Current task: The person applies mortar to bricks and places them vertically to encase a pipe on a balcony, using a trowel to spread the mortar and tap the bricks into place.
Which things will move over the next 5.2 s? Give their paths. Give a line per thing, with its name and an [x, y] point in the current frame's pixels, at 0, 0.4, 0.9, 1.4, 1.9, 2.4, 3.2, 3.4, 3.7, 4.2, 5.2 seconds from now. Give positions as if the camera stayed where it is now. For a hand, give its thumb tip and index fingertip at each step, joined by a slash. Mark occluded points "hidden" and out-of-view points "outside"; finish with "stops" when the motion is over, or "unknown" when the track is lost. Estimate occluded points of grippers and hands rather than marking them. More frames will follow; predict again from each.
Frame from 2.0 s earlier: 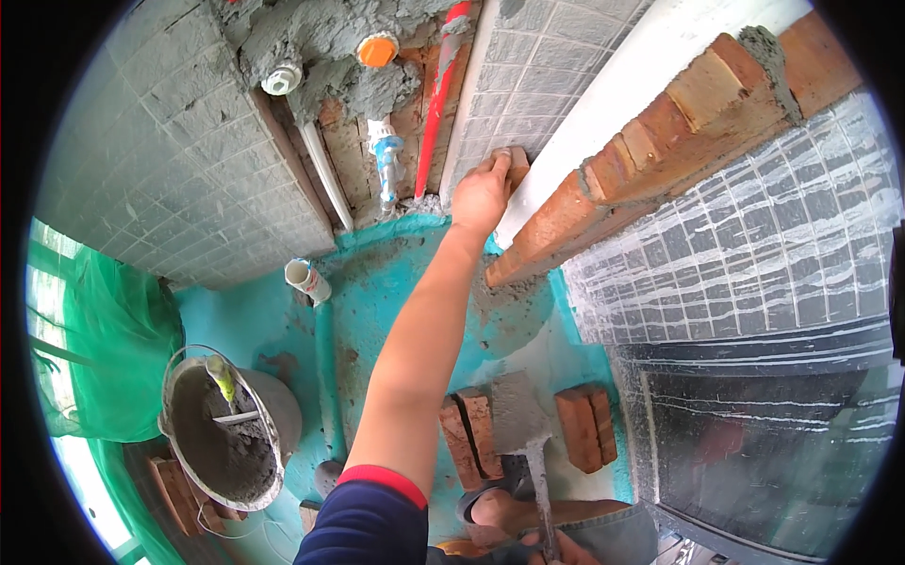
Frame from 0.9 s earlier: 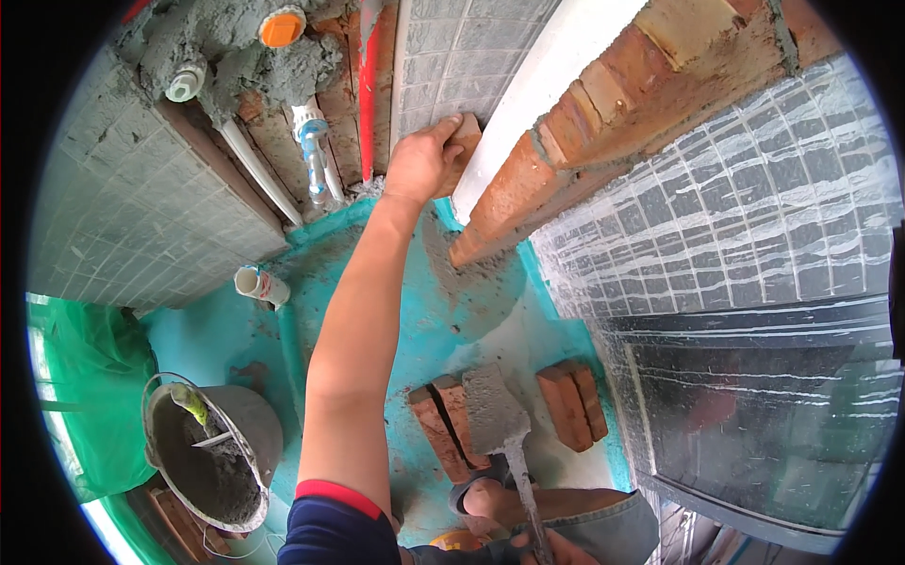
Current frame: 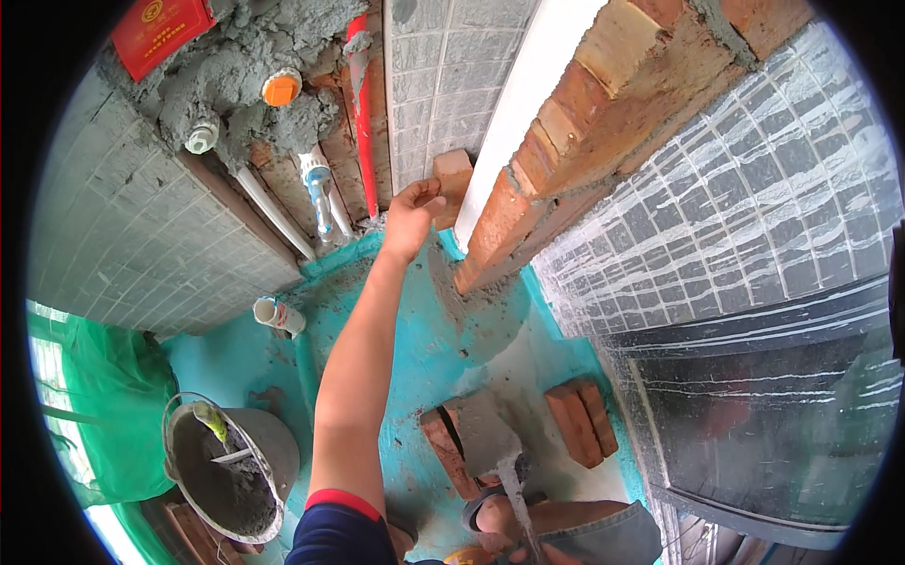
red clay brick: [451, 185] [452, 185] [450, 184] [428, 208] [398, 344] [378, 501] [381, 549] [388, 545] [373, 532] [360, 521] [371, 539]
long steel brick trowel: [502, 462] [511, 460] [508, 461] [510, 462] [509, 489] [522, 531] [545, 518] [516, 533] outside outside [414, 551]
left hand: [439, 198]/[438, 186] [445, 175]/[443, 182] [443, 178]/[427, 176] [435, 219]/[408, 194] [400, 350]/[372, 338] [366, 507]/[325, 480] [344, 546]/[371, 517] [389, 555]/[375, 518] [394, 544]/[371, 517] [390, 537]/[362, 512] [356, 543]/[358, 504]
right hand: outside/[513, 551] outside/[531, 548] outside/[528, 552] outside/[523, 552] outside outside [559, 564]/outside outside outside outside outside

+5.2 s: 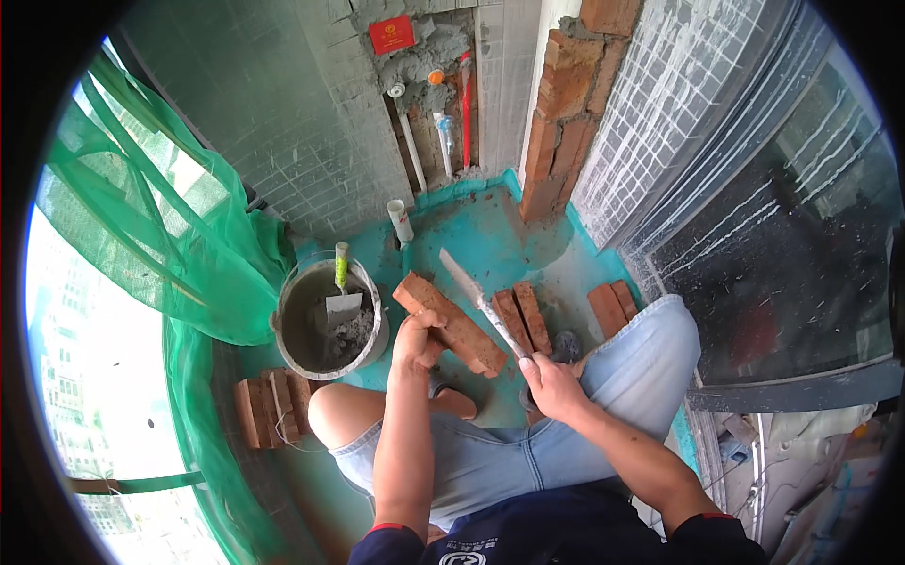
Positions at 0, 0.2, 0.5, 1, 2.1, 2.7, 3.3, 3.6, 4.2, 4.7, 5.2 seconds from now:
red clay brick: [450, 325] [448, 321] [447, 322] [448, 325] [425, 315] [414, 312] [410, 317] [415, 319] [429, 323] [452, 319] [472, 303]
long steel brick trowel: [484, 305] [494, 267] [481, 285] [458, 287] [452, 298] [482, 320] [451, 313] [476, 315] [437, 302] [497, 267] [523, 232]
left hand: [440, 316]/[447, 296] [435, 316]/[445, 296] [431, 314]/[439, 293] [434, 319]/[442, 298] [409, 311]/[411, 291] [398, 306]/[398, 282] [395, 316]/[395, 294] [398, 312]/[398, 288] [411, 323]/[412, 290] [435, 330]/[437, 285] [479, 323]/[470, 268]
right hand: [522, 361]/[531, 367] [532, 358]/[538, 361] [525, 358]/[530, 363] [514, 363]/[521, 367] [523, 380]/[526, 376] [524, 373]/[535, 376] [513, 382]/[522, 381] [517, 374]/[526, 375] [502, 371]/[514, 370] [506, 357]/[503, 348] [520, 366]/[515, 338]

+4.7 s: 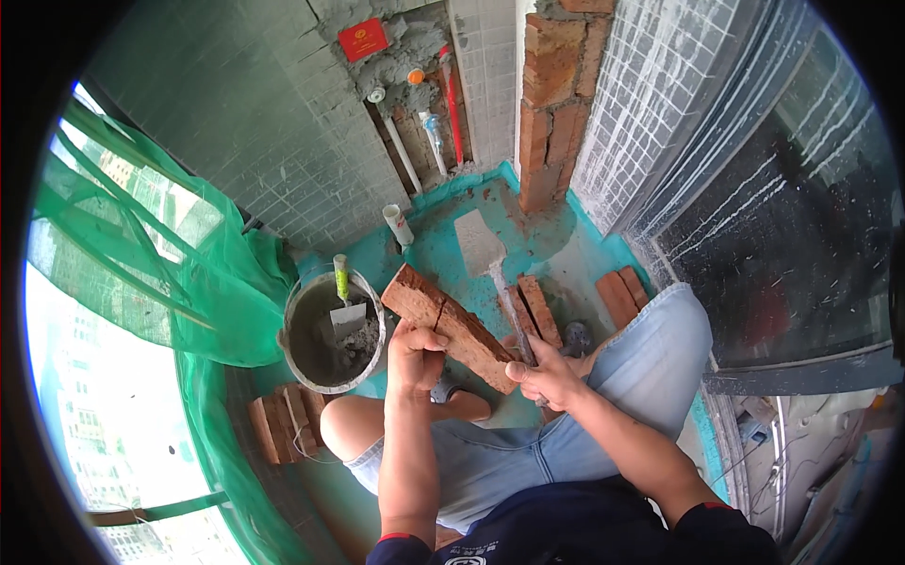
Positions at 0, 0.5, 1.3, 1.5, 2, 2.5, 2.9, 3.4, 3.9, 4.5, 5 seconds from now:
red clay brick: [452, 328] [457, 314] [475, 294] [465, 245] [490, 143] [505, 142] [506, 139] [502, 142] [505, 136] [505, 144] [509, 143]
long steel brick trowel: [495, 270] [516, 233] [540, 228] [600, 222] [674, 195] [675, 196] [675, 204] [672, 207] [676, 213] [669, 207] [674, 212]
left hand: [436, 341]/[434, 294] [471, 340]/[461, 280] [497, 313]/[493, 284] [481, 249]/[476, 237] [498, 148]/[487, 139] [512, 149]/[502, 138] [515, 148]/[499, 139] [509, 150]/[493, 142] [510, 145]/[496, 143] [503, 118]/[505, 138] [505, 116]/[506, 131]
right hand: [510, 363]/[508, 352] [523, 374]/[517, 344] [538, 346]/[535, 321] [595, 325]/[588, 311] [671, 291]/[649, 284] [668, 267]/[643, 268] [661, 279]/[642, 284] [666, 273]/[643, 283] [695, 271]/[644, 278] [660, 271]/[640, 277] [659, 280]/[643, 283]

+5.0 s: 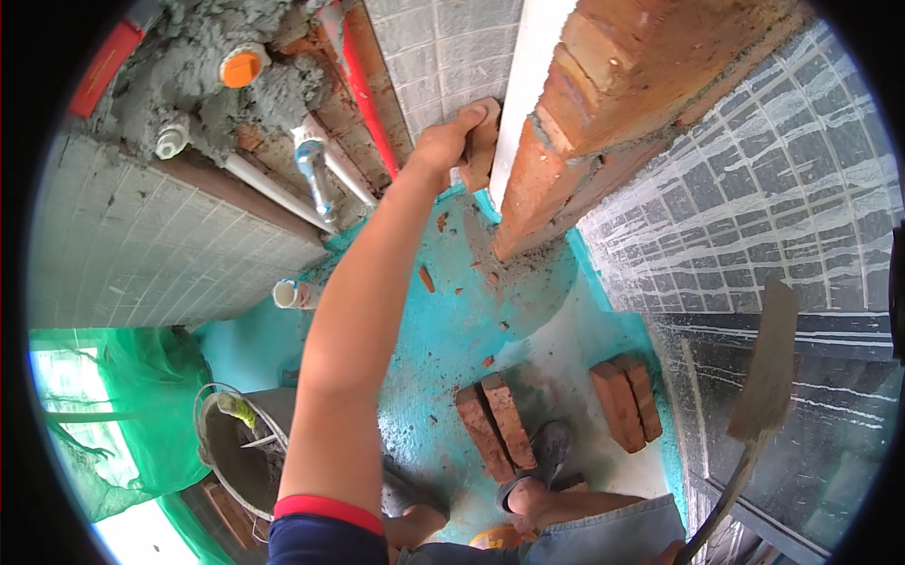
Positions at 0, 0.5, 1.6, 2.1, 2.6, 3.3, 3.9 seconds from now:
long steel brick trowel: [754, 435] [526, 374] [460, 242] [430, 254] [443, 236] [488, 354] [569, 428]
left hand: [474, 107]/[475, 129] [484, 106]/[450, 135] [479, 105]/[464, 131] [484, 106]/[463, 134] [483, 105]/[455, 122] [467, 107]/[458, 141] [435, 437]/[431, 419]
right hand: outside [596, 505]/[586, 489] [474, 313]/[480, 298] [456, 342]/[466, 318] [467, 326]/[477, 300] [532, 438]/[530, 409] [574, 473]/[576, 469]

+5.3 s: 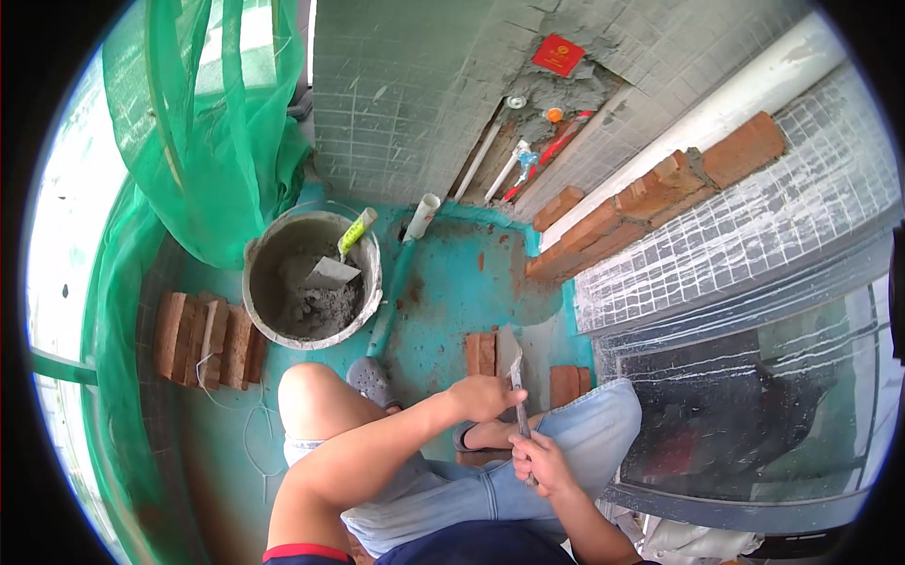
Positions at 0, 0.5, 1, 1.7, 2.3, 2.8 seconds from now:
long steel brick trowel: [518, 384] [429, 248] [268, 243] [356, 212] [312, 186] [333, 193]
green-handled trowel: [342, 254] [342, 254] [353, 257] [322, 285] [340, 282] [482, 330]
left hand: [528, 400]/[502, 406] [447, 254]/[458, 280] [271, 227]/[279, 244] [371, 213]/[379, 241] [320, 215]/[329, 241] [336, 260]/[341, 257]
right hand: [516, 437]/[514, 444] [468, 315]/[452, 329] [347, 263]/[348, 252] [328, 301]/[342, 306] [347, 315]/[351, 303] [510, 348]/[504, 346]

